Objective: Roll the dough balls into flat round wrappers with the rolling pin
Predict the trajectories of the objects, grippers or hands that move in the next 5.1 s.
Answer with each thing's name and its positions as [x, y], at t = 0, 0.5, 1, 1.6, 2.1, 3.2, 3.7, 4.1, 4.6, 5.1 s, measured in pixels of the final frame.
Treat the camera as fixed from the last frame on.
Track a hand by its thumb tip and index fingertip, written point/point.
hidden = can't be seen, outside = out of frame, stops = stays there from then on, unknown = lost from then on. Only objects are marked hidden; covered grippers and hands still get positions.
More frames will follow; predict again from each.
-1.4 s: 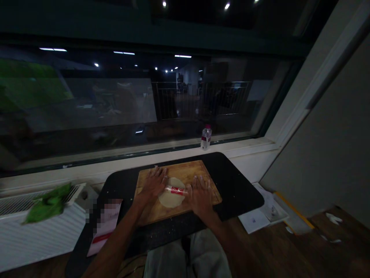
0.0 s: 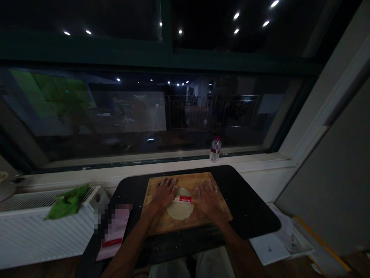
wooden rolling pin with red and white label: [182, 199] [182, 203] [182, 201] [183, 209] [182, 201] [181, 204] [183, 201] stops
left hand: [175, 187]/[176, 180] [175, 187]/[174, 180] [175, 189]/[176, 183] [177, 189]/[177, 183] [177, 190]/[176, 185] [194, 201]/[186, 193] [188, 222]/[188, 194] [183, 221]/[192, 193] [181, 219]/[193, 193] [185, 218]/[188, 190]
right hand: [198, 190]/[198, 184] [198, 204]/[199, 194] [198, 190]/[200, 181] [196, 211]/[197, 198] [194, 191]/[196, 184] [196, 211]/[191, 202] [199, 207]/[194, 198] stops

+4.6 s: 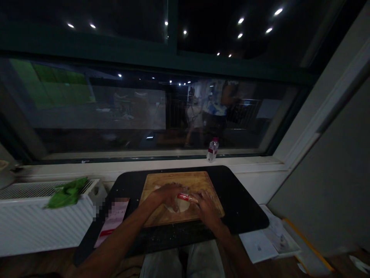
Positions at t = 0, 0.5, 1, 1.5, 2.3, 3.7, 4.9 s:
wooden rolling pin with red and white label: [179, 195] [179, 195] [178, 195] [180, 199] [174, 204] stops
left hand: [177, 214]/[189, 189] [181, 213]/[184, 187] [182, 214]/[186, 189] [174, 191]/[178, 184] [169, 187]/[173, 180] [170, 184]/[174, 175] [169, 185]/[171, 177]
right hand: [195, 202]/[189, 195] [194, 203]/[189, 195] [193, 203]/[188, 196] [190, 207]/[184, 201] [188, 198]/[192, 187] [183, 209]/[188, 193] [186, 202]/[192, 188]

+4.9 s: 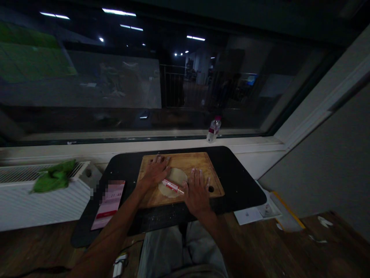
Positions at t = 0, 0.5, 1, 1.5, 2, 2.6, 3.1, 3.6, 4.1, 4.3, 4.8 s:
wooden rolling pin with red and white label: [171, 185] [171, 184] [169, 187] [168, 188] [168, 181] [172, 181] [175, 187] [180, 192] [178, 189] [176, 184] [173, 180]
left hand: [168, 166]/[170, 157] [167, 165]/[170, 157] [169, 164]/[171, 156] [169, 163]/[170, 156] [157, 172]/[159, 167] [158, 177]/[161, 166] [163, 189]/[160, 173] [170, 200]/[168, 181] [169, 193]/[164, 177] [165, 182]/[160, 170] [159, 177]/[160, 168]
right hand: [186, 182]/[192, 169] [189, 177]/[193, 166] [184, 184]/[189, 172] [179, 193]/[184, 178] [187, 171]/[187, 160] [184, 167]/[179, 154] [183, 171]/[179, 158] [192, 178]/[189, 166] [189, 174]/[186, 161] [184, 169]/[182, 155] [177, 163]/[175, 151]

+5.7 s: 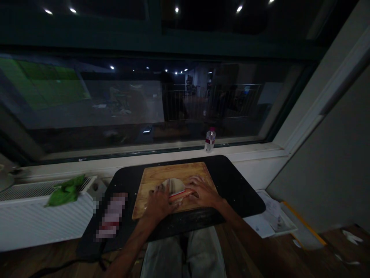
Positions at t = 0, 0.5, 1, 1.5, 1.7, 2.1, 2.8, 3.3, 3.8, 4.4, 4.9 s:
wooden rolling pin with red and white label: [175, 197] [168, 185] [168, 185] [168, 188] [169, 189] [169, 195] [169, 200] [169, 193] stops
left hand: [178, 201]/[169, 182] [165, 188]/[166, 175] [157, 174]/[157, 169] [158, 178]/[157, 170] [158, 181]/[156, 172] [158, 191]/[157, 180] [161, 205]/[159, 189] [170, 200]/[169, 183] [172, 200]/[174, 186] [172, 198]/[173, 187] [173, 196]/[171, 185]
right hand: [188, 196]/[183, 188] [183, 187]/[179, 182] [180, 175]/[175, 166] [177, 177]/[175, 165] [178, 179]/[177, 167] [180, 188]/[181, 176] [183, 201]/[183, 186] [179, 187]/[179, 177] [179, 197]/[177, 180] [176, 200]/[176, 182] [177, 200]/[176, 181]

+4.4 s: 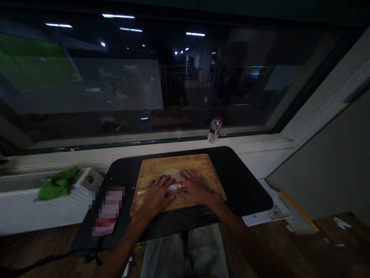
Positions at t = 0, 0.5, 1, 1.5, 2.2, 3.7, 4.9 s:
left hand: [173, 192]/[174, 180] [174, 190]/[171, 177] [174, 190]/[171, 177] [175, 190]/[171, 175] [171, 196]/[170, 176] [169, 195]/[172, 177] [158, 180]/[160, 171]
right hand: [177, 194]/[177, 174] [179, 193]/[177, 174] [177, 194]/[178, 174] [182, 193]/[177, 174] [180, 196]/[176, 175] [171, 198]/[173, 177] [183, 180]/[180, 169]

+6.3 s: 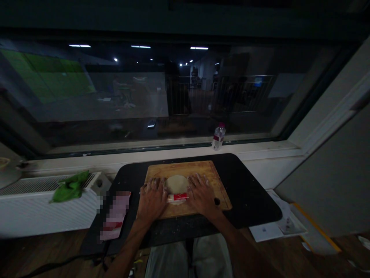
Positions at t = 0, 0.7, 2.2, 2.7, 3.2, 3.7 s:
wooden rolling pin with red and white label: [174, 198] [173, 199] [172, 195] [173, 196] [174, 188] [171, 188]
left hand: [164, 189]/[164, 178] [171, 202]/[175, 188] [170, 212]/[179, 204] [174, 212]/[180, 205] [176, 215]/[180, 205] [162, 193]/[165, 187]
right hand: [188, 188]/[186, 179] [177, 206]/[176, 187] [180, 201]/[173, 193] [180, 201]/[174, 194] [180, 193]/[176, 186] [180, 188]/[177, 186]

